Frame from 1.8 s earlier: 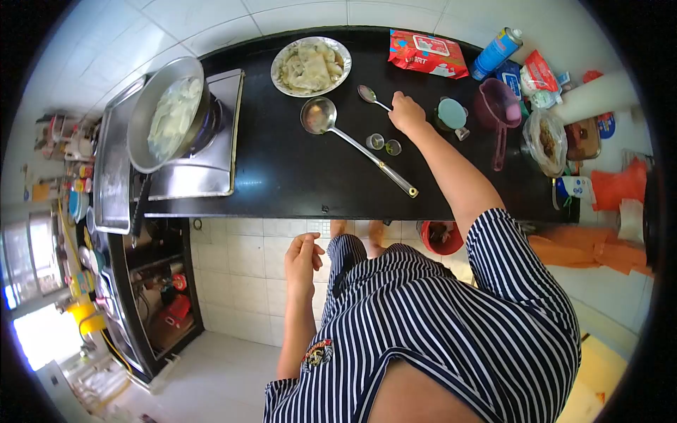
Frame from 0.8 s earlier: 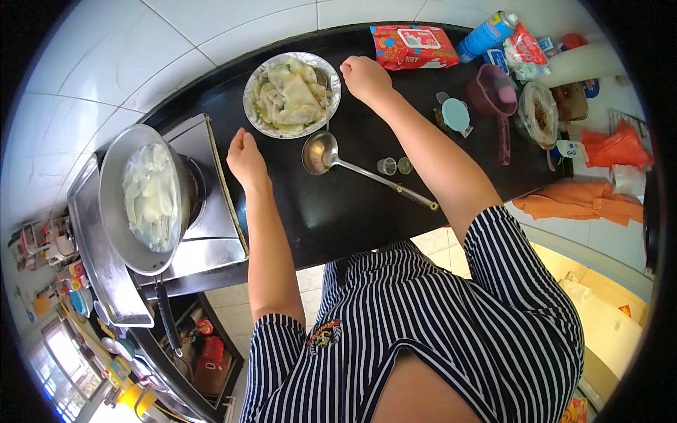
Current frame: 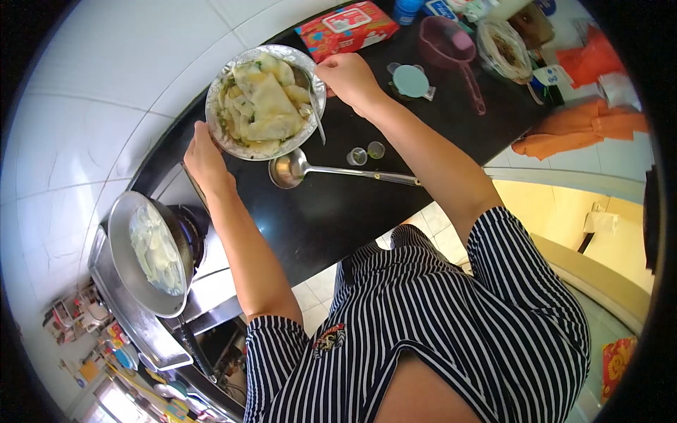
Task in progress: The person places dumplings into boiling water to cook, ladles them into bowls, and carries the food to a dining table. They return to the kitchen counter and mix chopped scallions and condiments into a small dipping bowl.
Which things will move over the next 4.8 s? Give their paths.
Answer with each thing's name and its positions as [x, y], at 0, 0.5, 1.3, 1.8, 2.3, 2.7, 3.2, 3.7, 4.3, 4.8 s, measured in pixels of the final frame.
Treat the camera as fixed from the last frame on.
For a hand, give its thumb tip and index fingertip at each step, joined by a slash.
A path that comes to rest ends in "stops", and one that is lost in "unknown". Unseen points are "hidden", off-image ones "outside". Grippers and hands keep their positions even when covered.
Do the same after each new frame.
small metal spoon: [313, 104] [386, 150] [506, 199] [535, 237] [542, 240] [592, 204] [607, 193] [627, 168] [623, 142] [617, 122]
patterned plate of dumplings: [264, 103] [353, 131] [520, 176] [544, 230] [550, 234] [600, 193] [612, 183] [629, 158] [623, 133] [616, 114]
left hand: [200, 123]/[215, 124] [264, 136]/[283, 138] [471, 143]/[469, 151] [529, 204]/[527, 206] [540, 209]/[538, 211] [587, 171]/[584, 174] [598, 162]/[596, 164] [616, 142]/[614, 144] [609, 119]/[608, 120] [603, 105]/[602, 106]
right hand: [313, 71]/[312, 76] [398, 118]/[396, 122] [512, 187]/[506, 188] [537, 233]/[535, 233] [542, 236]/[540, 236] [587, 204]/[585, 204] [599, 193]/[598, 193] [619, 170]/[618, 170] [615, 140]/[614, 141] [609, 124]/[607, 125]

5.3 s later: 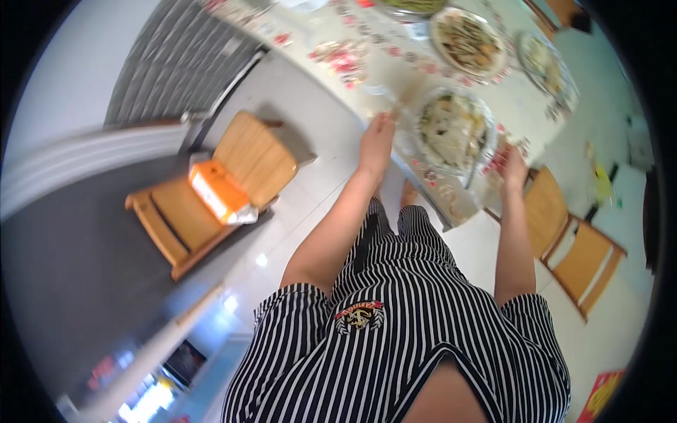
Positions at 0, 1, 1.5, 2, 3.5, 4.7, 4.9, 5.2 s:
wooden chair: [220, 190] [231, 181] [237, 185] [263, 215] [261, 234] stops
left hand: [388, 123]/[387, 122] [184, 228]/[184, 231] [200, 235]/[208, 228] [231, 275]/[231, 259] [334, 323]/[332, 316] [336, 306]/[334, 300] [330, 312]/[327, 307] [330, 314]/[328, 309]
right hand: [514, 146]/[502, 147] [408, 251]/[403, 244] [406, 245]/[401, 238] [436, 203]/[434, 203] [486, 155]/[489, 146] [492, 138]/[501, 139] [495, 131]/[500, 131] [511, 107]/[518, 97]

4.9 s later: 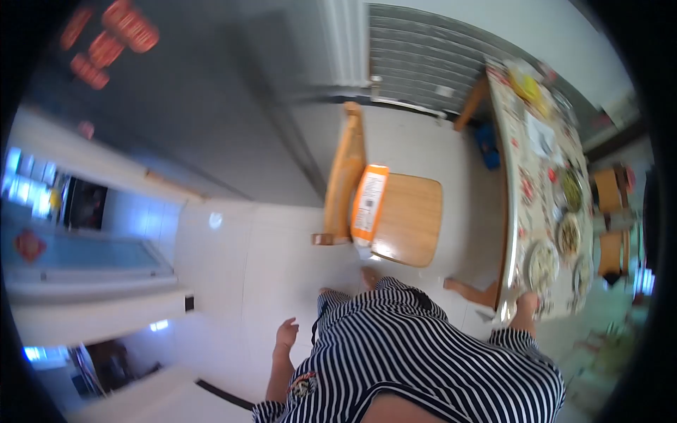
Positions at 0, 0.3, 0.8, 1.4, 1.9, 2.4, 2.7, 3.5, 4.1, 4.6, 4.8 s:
long metal ladle: hidden hidden hidden hidden hidden [82, 121] [82, 121] [85, 117] [69, 112] [56, 119] [55, 121]
left hand: [297, 325]/[294, 319] [292, 328]/[291, 322] [278, 337]/[277, 327] [193, 291]/[196, 294] [164, 288]/[168, 289] [152, 289]/[157, 292] [96, 230]/[99, 229] [101, 237]/[104, 240] [77, 174]/[79, 174] [60, 150]/[64, 149] [57, 142]/[62, 141]
right hand: [525, 293]/[526, 296] [553, 279]/[559, 277] [379, 252]/[375, 241] [299, 240]/[301, 232] [223, 209]/[223, 205] [99, 201]/[102, 199] [114, 184]/[119, 184] [101, 123]/[102, 119] [81, 115]/[84, 115] [67, 114]/[67, 112] [66, 118]/[66, 116]

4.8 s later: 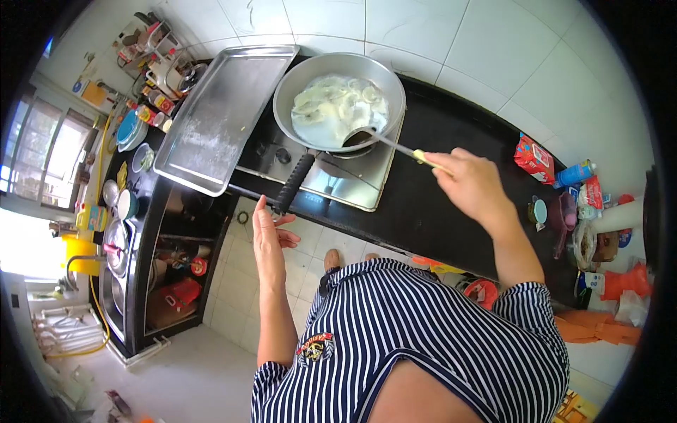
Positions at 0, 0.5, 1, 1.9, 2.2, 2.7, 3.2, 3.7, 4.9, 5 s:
long metal ladle: [397, 146] [345, 112] [374, 81] [377, 128] [395, 109] [359, 127] [366, 76] [398, 91] [389, 81] [396, 88]
left hand: [263, 213]/[265, 201] [296, 213]/[287, 198] stops
right hand: [442, 170]/[431, 155] [384, 138]/[379, 125] [406, 106]/[404, 95] [413, 150]/[403, 144] [457, 161]/[441, 138] [390, 180]/[386, 163] [389, 122]/[384, 112] [427, 110]/[424, 111] [405, 108]/[401, 100] [410, 116]/[407, 107]

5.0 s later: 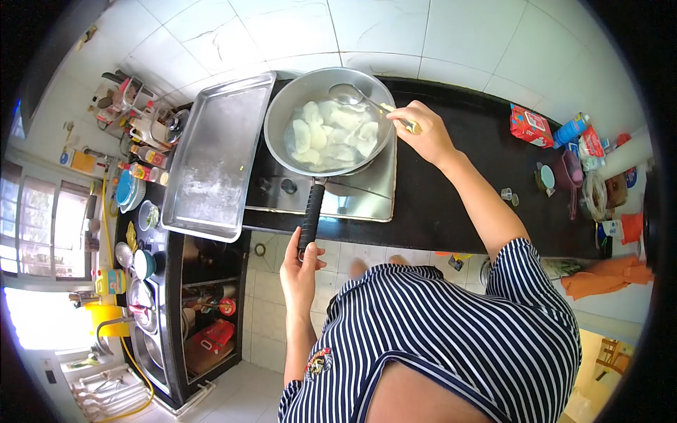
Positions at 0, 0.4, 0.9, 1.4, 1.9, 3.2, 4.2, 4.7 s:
long metal ladle: [373, 105] [370, 149] [350, 124] [404, 128] [462, 131] [415, 188] stops
left hand: [313, 243]/[300, 230] [314, 241]/[301, 228] [313, 247]/[296, 234] [307, 273]/[291, 261] [373, 303]/[391, 312] outside [136, 280]/[140, 279] [130, 272]/[131, 261]
right hand: [397, 124]/[392, 116] [413, 172]/[404, 164] [382, 152]/[373, 146] [436, 170]/[435, 163] [495, 161]/[489, 153] [385, 306]/[382, 300] [196, 298]/[199, 297] [133, 262]/[143, 254]

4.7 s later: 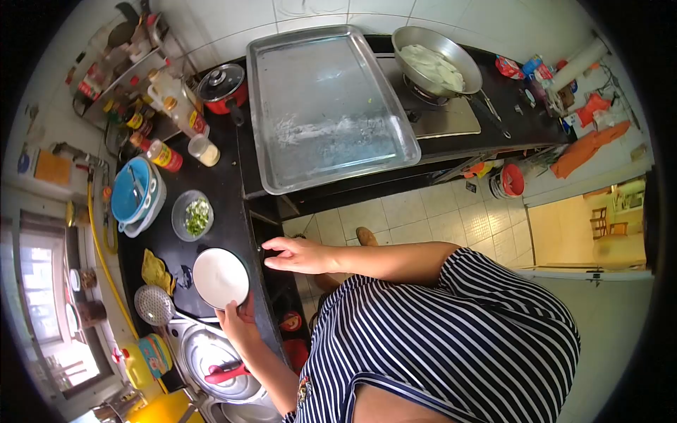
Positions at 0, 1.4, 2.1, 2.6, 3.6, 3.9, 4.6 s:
blue bowl with white inside: [221, 278] [470, 54] [479, 44] [476, 42] [333, 300] [315, 329] [363, 273]
left hand: [234, 302]/[218, 288] [333, 226]/[313, 221] [341, 223]/[320, 218] [352, 211]/[330, 202] [302, 352]/[303, 319] [292, 377]/[291, 336] [352, 306]/[347, 274]
right hand: [270, 263]/[267, 250] [486, 47]/[482, 50] [499, 43]/[490, 49] [507, 46]/[489, 44] [364, 285]/[337, 273] [340, 317]/[317, 299] [410, 262]/[382, 244]

